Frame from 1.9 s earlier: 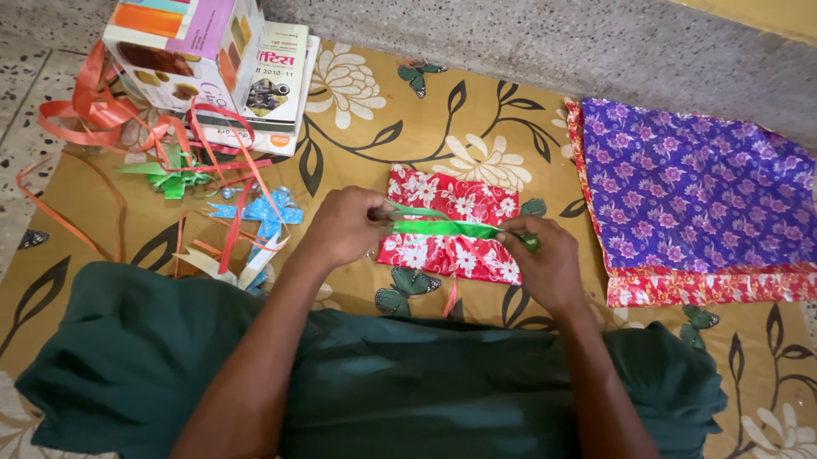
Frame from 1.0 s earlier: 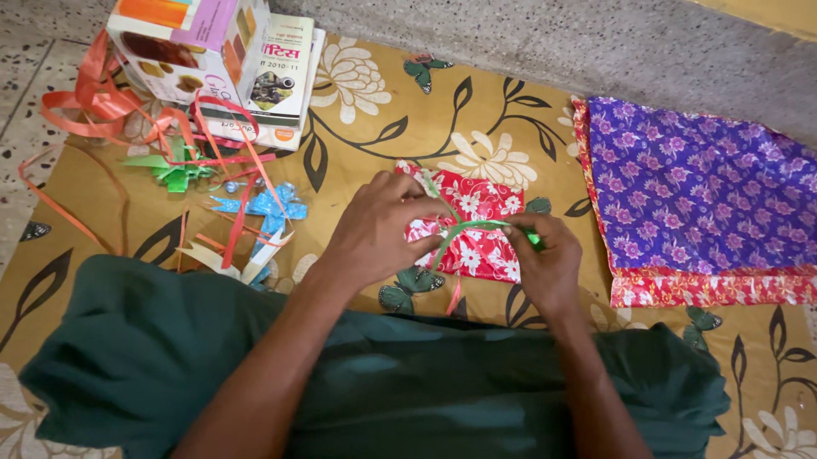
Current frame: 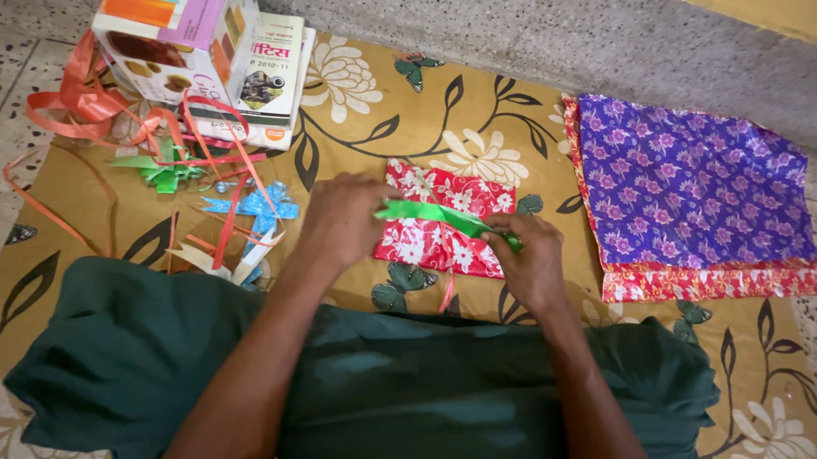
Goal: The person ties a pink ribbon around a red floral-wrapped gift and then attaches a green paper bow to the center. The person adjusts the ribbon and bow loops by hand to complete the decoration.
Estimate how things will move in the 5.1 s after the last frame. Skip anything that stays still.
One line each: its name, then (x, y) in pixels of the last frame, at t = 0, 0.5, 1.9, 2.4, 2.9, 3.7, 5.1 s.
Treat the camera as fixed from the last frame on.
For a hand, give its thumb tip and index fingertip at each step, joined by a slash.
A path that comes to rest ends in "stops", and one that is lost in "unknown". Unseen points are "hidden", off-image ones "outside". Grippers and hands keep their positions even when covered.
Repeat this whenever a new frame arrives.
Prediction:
green pull-bow ribbon: (440, 215) (440, 257) (464, 229) (455, 226) (448, 239) (448, 272) (454, 234)
left hand: (378, 216)/(395, 201) (436, 268)/(440, 252) (404, 216)/(411, 206) (396, 215)/(400, 206) (392, 226)/(393, 204) (460, 284)/(460, 269) (441, 248)/(436, 245)
right hand: (483, 235)/(487, 223) (450, 264)/(450, 250) (512, 261)/(517, 250) (531, 260)/(544, 252) (525, 268)/(539, 262) (485, 284)/(488, 273) (560, 198)/(563, 193)

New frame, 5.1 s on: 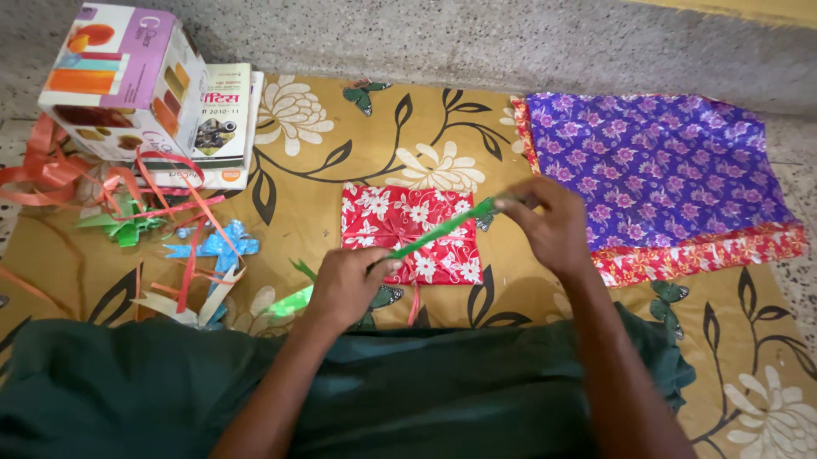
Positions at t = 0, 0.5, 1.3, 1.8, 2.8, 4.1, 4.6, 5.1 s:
green pull-bow ribbon: (406, 250) (305, 187) (277, 195) (274, 205) (266, 201) (256, 191) (271, 184) (294, 212)
left hand: (397, 265)/(394, 261) (324, 202)/(349, 184) (256, 190)/(271, 179) (249, 188)/(265, 180) (255, 189)/(270, 184) (255, 190)/(273, 184) (280, 186)/(296, 185) (267, 186)/(280, 183)
right hand: (500, 203)/(503, 198) (347, 243)/(351, 203) (350, 243)/(360, 240) (392, 265)/(391, 274) (396, 283)/(405, 260) (407, 286)/(405, 277) (355, 268)/(370, 223) (391, 273)/(392, 272)

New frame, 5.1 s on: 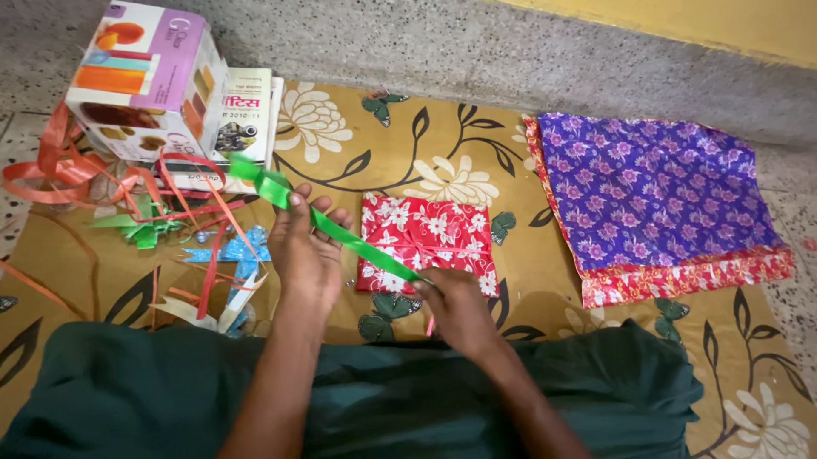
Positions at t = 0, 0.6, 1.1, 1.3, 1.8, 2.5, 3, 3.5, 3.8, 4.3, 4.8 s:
green pull-bow ribbon: (322, 222) (367, 235) (382, 237) (395, 231) (381, 233) (390, 225) (407, 230) (429, 221) (466, 212) (402, 239) (423, 240)
left hand: (296, 196)/(306, 192) (290, 195)/(302, 186) (315, 194)/(330, 179) (341, 201)/(359, 187) (330, 200)/(346, 186) (305, 194)/(323, 179) (310, 194)/(319, 188) (324, 207)/(319, 197) (350, 208)/(352, 218) (425, 247)/(438, 250) (441, 265)/(451, 261)
right hand: (417, 285)/(417, 285) (478, 281)/(475, 279) (478, 278)/(490, 239) (434, 259)/(449, 206) (386, 250)/(393, 246) (488, 261)/(485, 259) (526, 264)/(520, 267) (550, 250)/(547, 242) (537, 246)/(542, 240) (461, 293)/(459, 275) (489, 294)/(482, 285)

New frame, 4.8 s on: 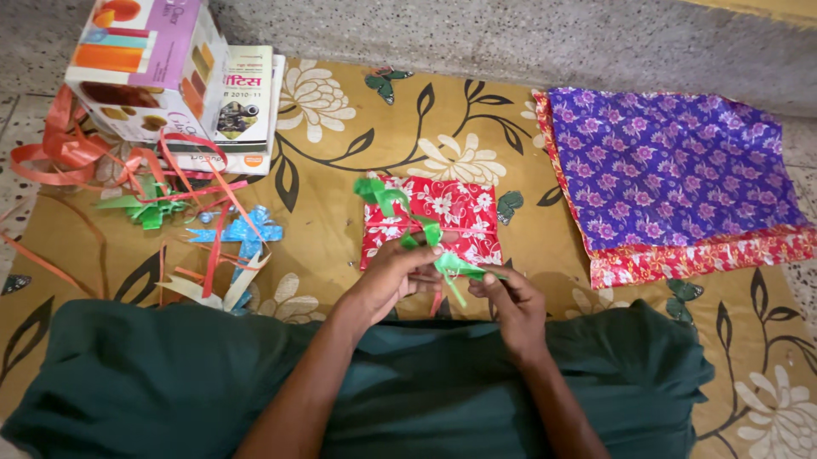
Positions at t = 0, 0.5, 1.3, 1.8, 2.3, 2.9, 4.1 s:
green pull-bow ribbon: (421, 224) (423, 229) (431, 240) (433, 240) (430, 238) (424, 235) (426, 233)
left hand: (438, 250)/(449, 246) (442, 265)/(454, 253) (437, 262)/(463, 253) (441, 256)/(447, 278) (447, 268)/(449, 262) (449, 264)/(449, 256) (454, 273)/(453, 265)
right hand: (489, 279)/(482, 271) (458, 305)/(468, 285) (458, 306)/(457, 294) (468, 294)/(465, 287) (481, 285)/(476, 283) (452, 306)/(468, 281) (472, 291)/(482, 270)

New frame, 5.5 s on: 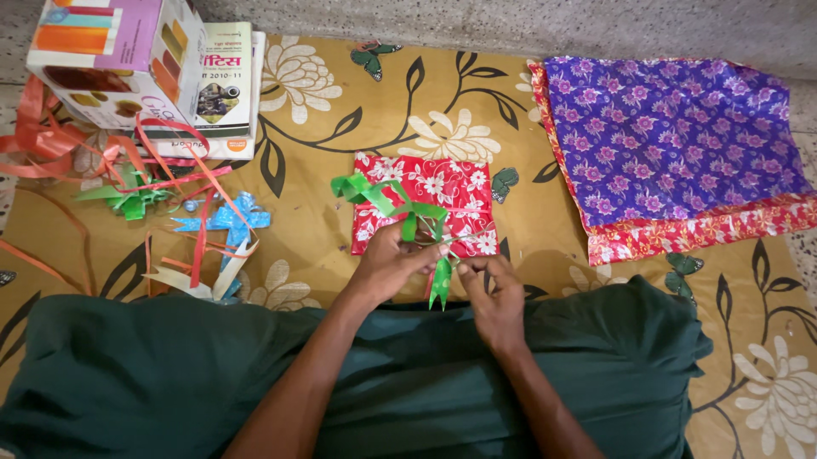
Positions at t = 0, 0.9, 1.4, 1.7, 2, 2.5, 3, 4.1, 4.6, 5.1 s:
green pull-bow ribbon: (415, 210) (411, 207) (414, 208) (410, 205) (436, 167) (413, 172) (414, 189) (428, 194) (442, 193) (444, 196)
left hand: (443, 250)/(441, 244) (443, 245)/(439, 237) (444, 248)/(443, 234) (436, 249)/(434, 237) (415, 217)/(410, 199) (419, 219)/(426, 221) (411, 221)/(421, 222) (421, 224)/(428, 219) stops
right hand: (464, 267)/(466, 267) (468, 269)/(473, 270) (447, 265)/(452, 249) (451, 261)/(445, 254) (489, 187)/(488, 183) (425, 198)/(428, 192) (416, 234)/(416, 224) (424, 260)/(428, 253) (425, 263)/(429, 255) (425, 238)/(423, 225)

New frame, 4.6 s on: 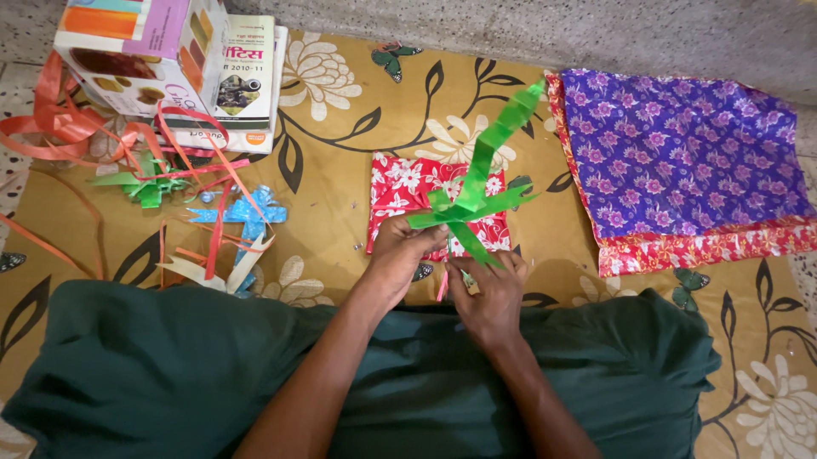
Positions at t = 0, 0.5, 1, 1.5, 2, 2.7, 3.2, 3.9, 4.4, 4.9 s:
green pull-bow ribbon: (470, 199) (472, 203) (467, 204) (446, 204) (452, 215) (459, 226) (458, 226) (428, 202) (435, 203) (426, 198)
left hand: (445, 229)/(452, 222) (451, 229)/(457, 226) (451, 228)/(456, 215) (443, 226)/(450, 213) (443, 238)/(451, 234) (450, 247)/(460, 233) (444, 252)/(455, 244) (426, 224)/(434, 210) (424, 225)/(433, 209) (417, 224)/(427, 209)
right hand: (449, 267)/(453, 260) (450, 243)/(448, 230) (449, 254)/(450, 250) (448, 264)/(453, 261) (452, 273)/(473, 234) (454, 269)/(460, 246) (452, 275)/(457, 258) (434, 251)/(436, 226) (438, 252)/(444, 243) (446, 256)/(445, 244)

